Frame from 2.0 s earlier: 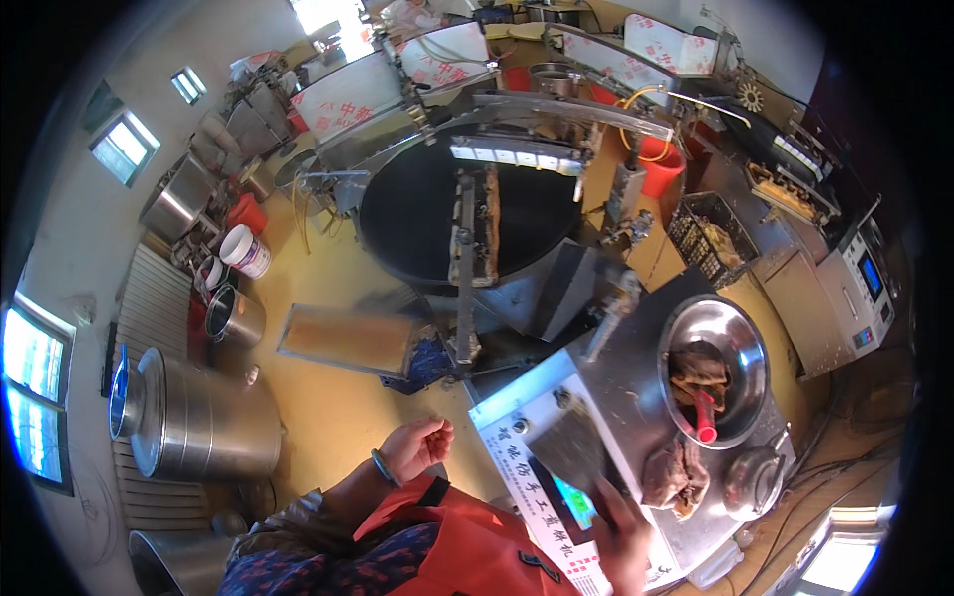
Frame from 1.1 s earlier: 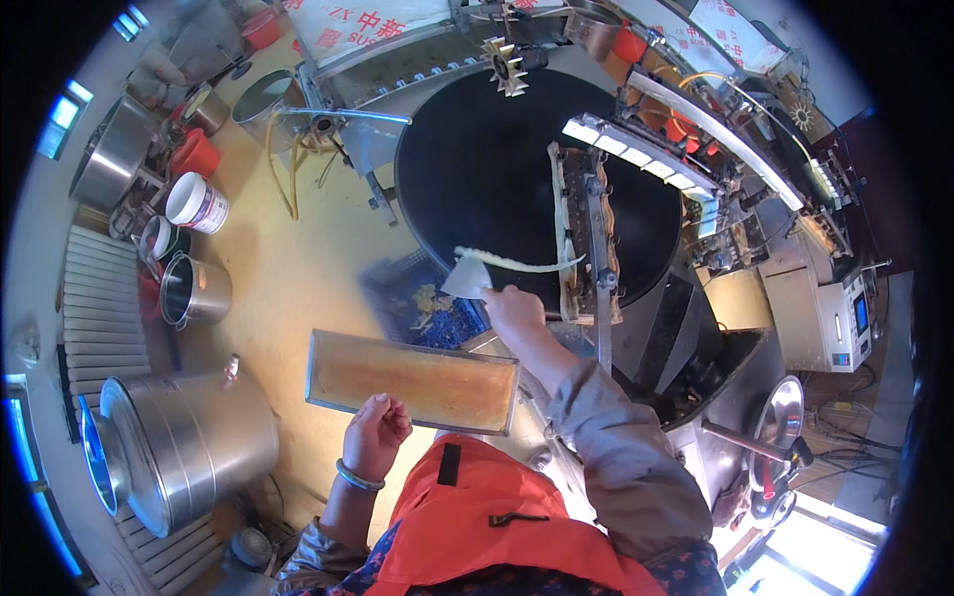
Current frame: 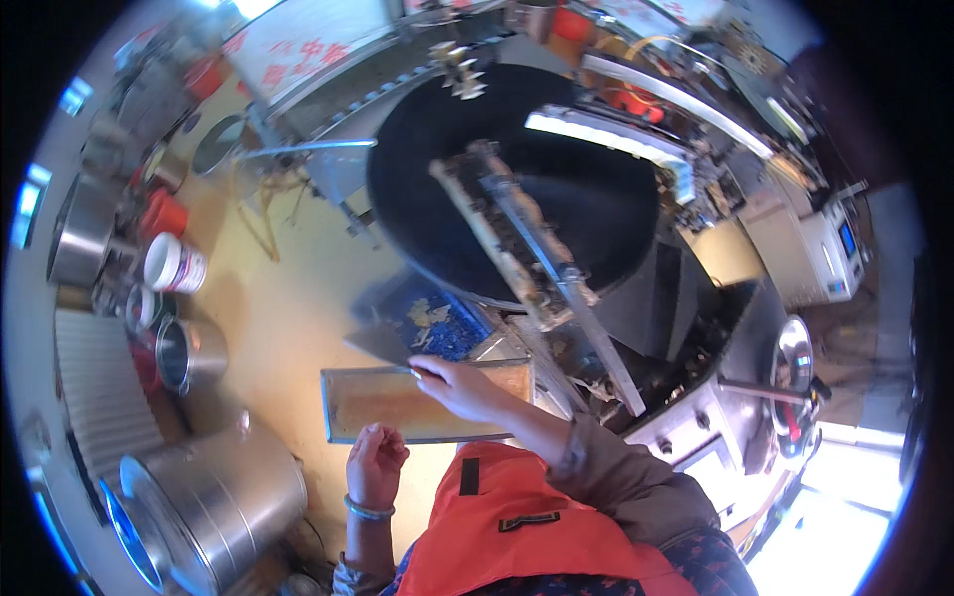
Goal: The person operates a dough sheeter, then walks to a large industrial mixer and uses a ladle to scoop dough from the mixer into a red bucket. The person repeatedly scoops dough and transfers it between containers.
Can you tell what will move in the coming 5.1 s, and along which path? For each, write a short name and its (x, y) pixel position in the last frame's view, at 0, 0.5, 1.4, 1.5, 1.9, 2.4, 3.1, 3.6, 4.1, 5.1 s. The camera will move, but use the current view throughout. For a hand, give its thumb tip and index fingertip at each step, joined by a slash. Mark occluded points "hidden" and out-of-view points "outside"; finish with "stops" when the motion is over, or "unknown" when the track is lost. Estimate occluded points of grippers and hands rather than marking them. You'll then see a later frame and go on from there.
metal scraper with red handle: (389, 346) (724, 452) (745, 426) stops
cloth oiling swab with red handle: (791, 401) (791, 401) (799, 443) (766, 441) (603, 271) (505, 289) (408, 253) (379, 216) (612, 429) (803, 418)
left hand: (375, 428)/(384, 431) (498, 429)/(510, 439) (518, 465)/(534, 469) (504, 449)/(521, 454) (396, 430)/(407, 433) (368, 399)/(377, 403) (339, 412)/(346, 412) (327, 436)/(334, 435) (409, 431)/(418, 432) (553, 297)/(550, 284)
right hand: (419, 381)/(415, 359) (717, 495)/(730, 480) (792, 497)/(801, 472) (766, 499)/(775, 471) (628, 279)/(628, 277) (531, 296)/(531, 299) (415, 262)/(417, 265) (379, 247)/(377, 241) (638, 481)/(645, 448) (786, 456)/(795, 441)

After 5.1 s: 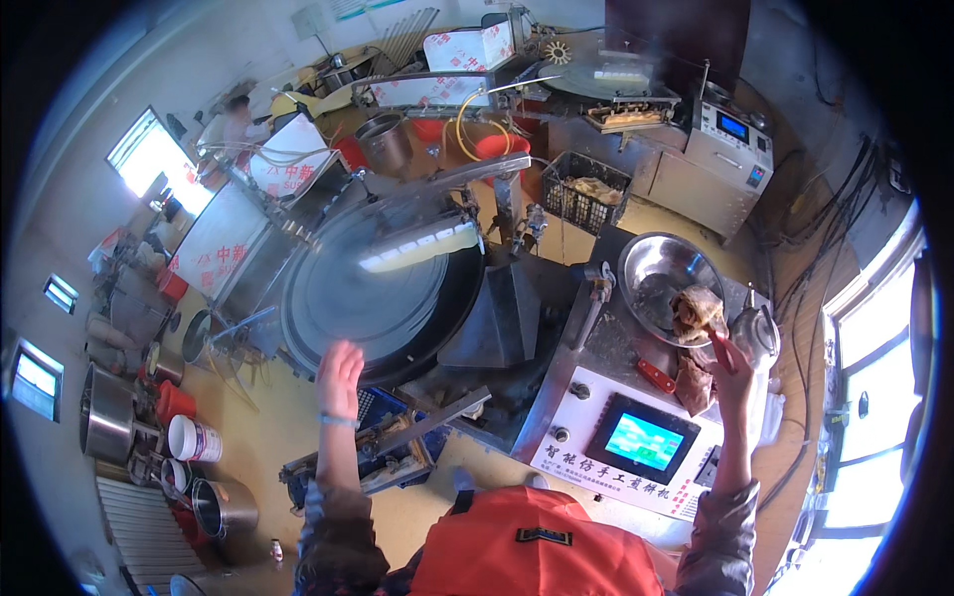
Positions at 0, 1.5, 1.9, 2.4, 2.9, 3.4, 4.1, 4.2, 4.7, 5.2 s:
cloth oiling swab with red handle: (698, 313) (664, 300) (668, 301) (672, 313) (672, 313) (672, 313) (672, 313) hidden hidden hidden
left hand: (337, 352)/(342, 346) (418, 461)/(438, 462) (439, 481)/(448, 483) (439, 477)/(450, 482) (401, 528)/(402, 528) (394, 595)/(397, 595) outside outside (277, 567)/(280, 566) (228, 539)/(229, 540)
right hand: (719, 364)/(722, 342) (683, 324)/(689, 306) (686, 323)/(689, 307) (708, 387)/(711, 380) (589, 507)/(590, 500) (521, 509)/(519, 503) (335, 528)/(335, 523) (300, 537)/(300, 531) (224, 507)/(227, 503) (174, 441)/(176, 439)

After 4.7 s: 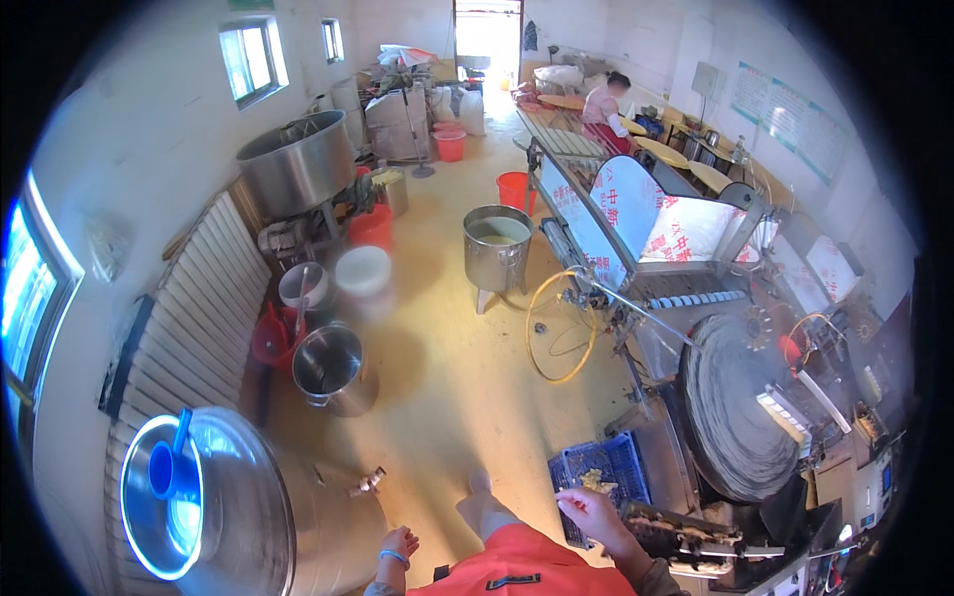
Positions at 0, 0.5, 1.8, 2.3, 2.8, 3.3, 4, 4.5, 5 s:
left hand: (405, 530)/(407, 530) (351, 438)/(353, 441) (366, 230)/(365, 234) (399, 169)/(399, 170) (431, 146)/(430, 147) (453, 138)/(452, 138) (512, 135)/(510, 138) (518, 134)/(517, 137) (521, 135)/(521, 135)
right hand: (562, 505)/(561, 499) (483, 329)/(482, 326) (458, 158)/(458, 163) (467, 148)/(468, 152) (501, 150)/(500, 153) (521, 156)/(521, 166) (522, 153)/(521, 157) (525, 138)/(526, 141) (523, 155)/(524, 158)

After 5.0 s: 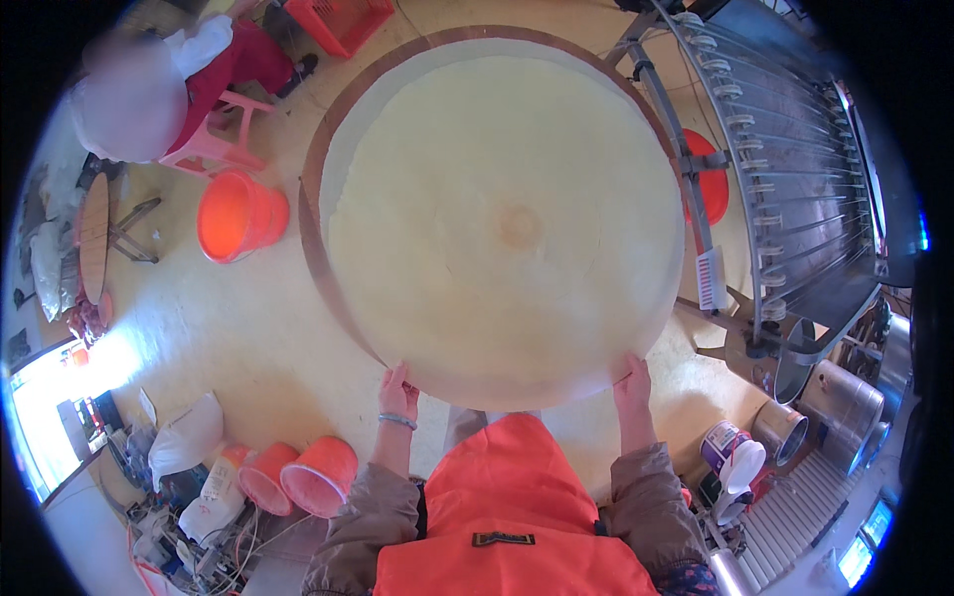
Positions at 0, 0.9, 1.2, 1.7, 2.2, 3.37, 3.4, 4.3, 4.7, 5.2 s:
large thin round pancake: (510, 232) (500, 207) (495, 203) (503, 202) (515, 189) stops
left hand: (401, 365)/(402, 365) (361, 318)/(363, 316) (353, 307)/(353, 306) (419, 359)/(408, 325) (385, 408)/(376, 396) (500, 445)/(493, 436) (512, 448)/(505, 439) (737, 431)/(731, 426) (776, 414)/(770, 412) (803, 391)/(797, 393)
right hand: (632, 355)/(632, 349) (634, 333)/(636, 329) (622, 334)/(623, 330) (603, 351)/(614, 326) (602, 435)/(599, 434) (574, 556)/(572, 556) (576, 558)/(574, 559) (722, 529)/(720, 525) (757, 508)/(756, 505) (803, 461)/(801, 459)

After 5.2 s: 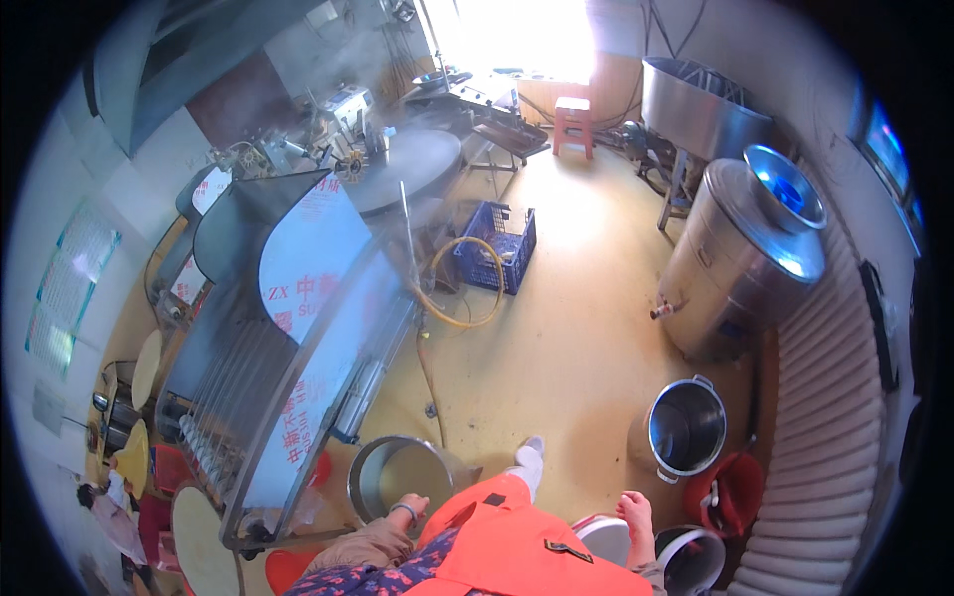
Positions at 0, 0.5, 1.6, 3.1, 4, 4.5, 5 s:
left hand: (426, 499)/(424, 507) (485, 365)/(483, 374) (544, 241)/(547, 249) (570, 197)/(573, 204) (595, 177)/(597, 182) (580, 166)/(582, 170) (576, 163)/(578, 167)
right hand: (622, 499)/(621, 497) (664, 374)/(662, 373) (652, 189)/(651, 191) (539, 104)/(541, 107) (500, 108)/(499, 108) stops

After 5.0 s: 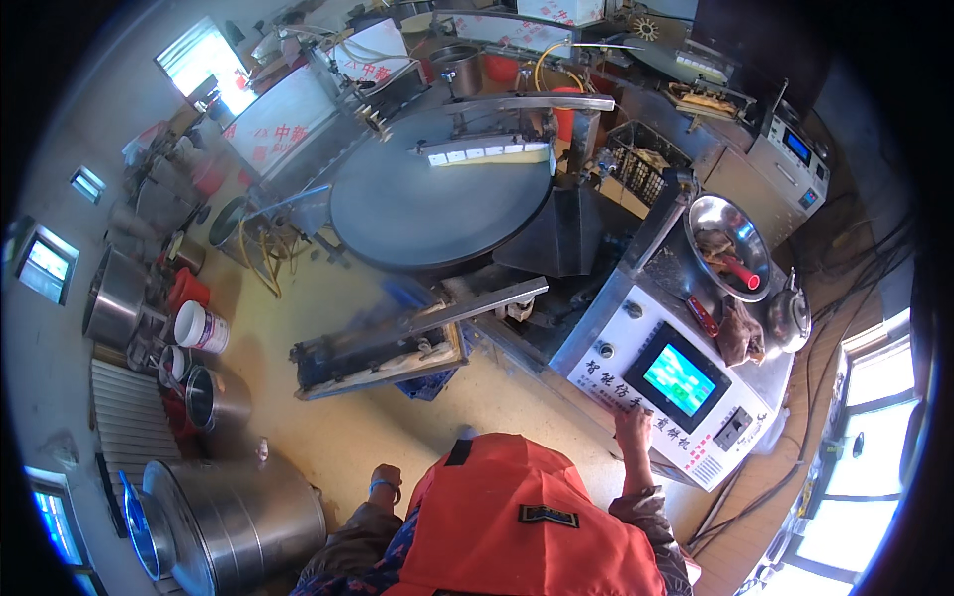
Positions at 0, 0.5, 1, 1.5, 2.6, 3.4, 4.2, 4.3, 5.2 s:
left hand: (400, 482)/(393, 479) (401, 479)/(395, 477) (414, 440)/(407, 438) (407, 455)/(400, 452) (406, 474)/(399, 471) (405, 474)/(398, 472) unknown

